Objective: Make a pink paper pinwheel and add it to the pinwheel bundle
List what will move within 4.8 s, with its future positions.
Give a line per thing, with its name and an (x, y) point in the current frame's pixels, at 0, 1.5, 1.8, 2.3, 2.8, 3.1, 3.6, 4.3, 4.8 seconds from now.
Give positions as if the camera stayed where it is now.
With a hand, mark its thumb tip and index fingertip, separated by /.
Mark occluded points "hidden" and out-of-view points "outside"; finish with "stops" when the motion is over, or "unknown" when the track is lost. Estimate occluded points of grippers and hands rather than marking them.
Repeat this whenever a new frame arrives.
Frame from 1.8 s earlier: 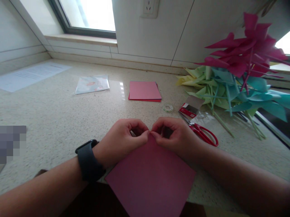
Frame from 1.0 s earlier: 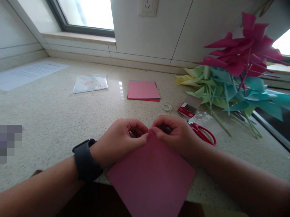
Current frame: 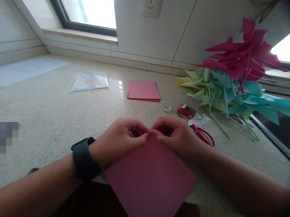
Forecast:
pink square paper sheet: (150, 175) (150, 174) (150, 171) (149, 170) (148, 169) (149, 168) (149, 166) stops
left hand: (151, 136)/(151, 139) (150, 133)/(149, 138) (149, 134)/(148, 137) (149, 133)/(149, 135) (148, 130)/(147, 134) stops

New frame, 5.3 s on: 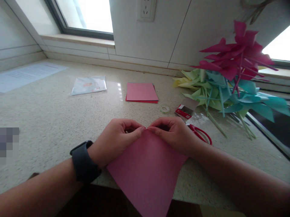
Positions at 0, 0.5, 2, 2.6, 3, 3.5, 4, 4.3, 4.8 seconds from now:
pink square paper sheet: (147, 163) (148, 164) (152, 172) (151, 171) (151, 169) (150, 168) (150, 166) stops

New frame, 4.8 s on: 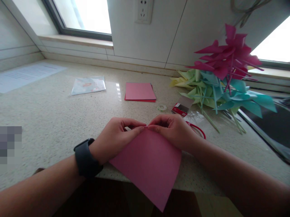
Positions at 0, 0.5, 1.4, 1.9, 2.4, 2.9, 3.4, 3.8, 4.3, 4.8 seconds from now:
pink square paper sheet: (148, 158) (148, 157) (140, 175) (150, 141) (151, 147) (153, 150) (152, 149) (152, 148) (151, 148) (154, 146)
left hand: (145, 128)/(148, 128) (145, 128)/(147, 127) (145, 144)/(147, 149) (150, 139)/(153, 138) (153, 180)/(155, 181) (152, 196)/(160, 188) (153, 197)/(161, 188) (154, 197)/(159, 187) (153, 196)/(156, 190) (153, 200)/(160, 178)
right hand: (150, 127)/(149, 129) (150, 126)/(148, 128) (152, 149)/(147, 150) (169, 157)/(164, 157) (169, 182)/(159, 175) (173, 199)/(161, 186) (174, 197)/(162, 189) (172, 197)/(162, 188) (170, 196)/(161, 182) (168, 199)/(160, 175)

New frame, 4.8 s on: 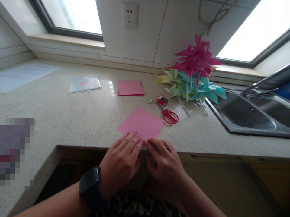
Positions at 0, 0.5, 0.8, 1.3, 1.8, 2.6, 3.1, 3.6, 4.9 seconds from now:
left hand: (140, 154)/(144, 143) (138, 155)/(143, 141) (137, 155)/(141, 140) (136, 154)/(141, 133) (139, 155)/(145, 140) (138, 151)/(144, 139) (138, 152)/(144, 138) (139, 151)/(144, 136) (142, 148)/(146, 133)
right hand: (149, 155)/(145, 142) (147, 156)/(145, 139) (145, 157)/(145, 137) (142, 157)/(144, 135) (144, 158)/(144, 134) (145, 155)/(146, 133) (145, 155)/(145, 139) (145, 154)/(144, 136) (146, 153)/(147, 133)

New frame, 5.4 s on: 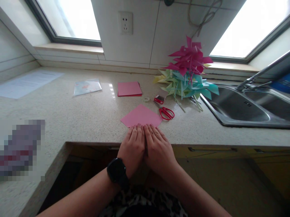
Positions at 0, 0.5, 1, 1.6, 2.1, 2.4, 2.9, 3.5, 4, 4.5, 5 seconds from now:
left hand: (142, 141)/(144, 127) (140, 147)/(142, 132) (141, 146)/(144, 132) (142, 146)/(145, 129) (141, 144)/(148, 127) (141, 144)/(147, 128) (141, 149)/(146, 134) (143, 148)/(148, 135) (144, 147)/(148, 135) stops
right hand: (146, 146)/(144, 127) (147, 148)/(142, 134) (146, 150)/(145, 134) (146, 149)/(147, 130) (146, 147)/(149, 127) (147, 146)/(149, 128) (151, 151)/(148, 133) (151, 150)/(149, 131) (157, 145)/(153, 128) (160, 143)/(157, 128) (158, 144)/(154, 131)

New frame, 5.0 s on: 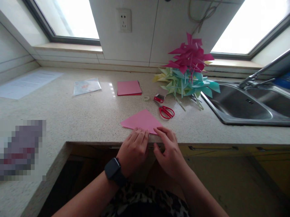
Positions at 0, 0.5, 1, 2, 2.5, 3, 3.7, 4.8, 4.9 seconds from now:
pink square paper sheet: (143, 122) (144, 121) (143, 121) (142, 119) (142, 118) (142, 117) (142, 116) (142, 114) (142, 114)
left hand: (146, 145)/(149, 133) (145, 142)/(148, 133) (145, 142)/(149, 131) (143, 140)/(146, 127) (143, 142)/(145, 124) (147, 144)/(145, 121) (144, 140)/(145, 121) (147, 141)/(145, 118) (148, 141)/(145, 117)
right hand: (158, 143)/(154, 130) (148, 149)/(147, 131) (147, 145)/(146, 129) (145, 145)/(147, 125) (143, 145)/(147, 122) (143, 138)/(146, 118) (144, 139)/(147, 119) (141, 138)/(146, 116) (141, 137)/(146, 115)

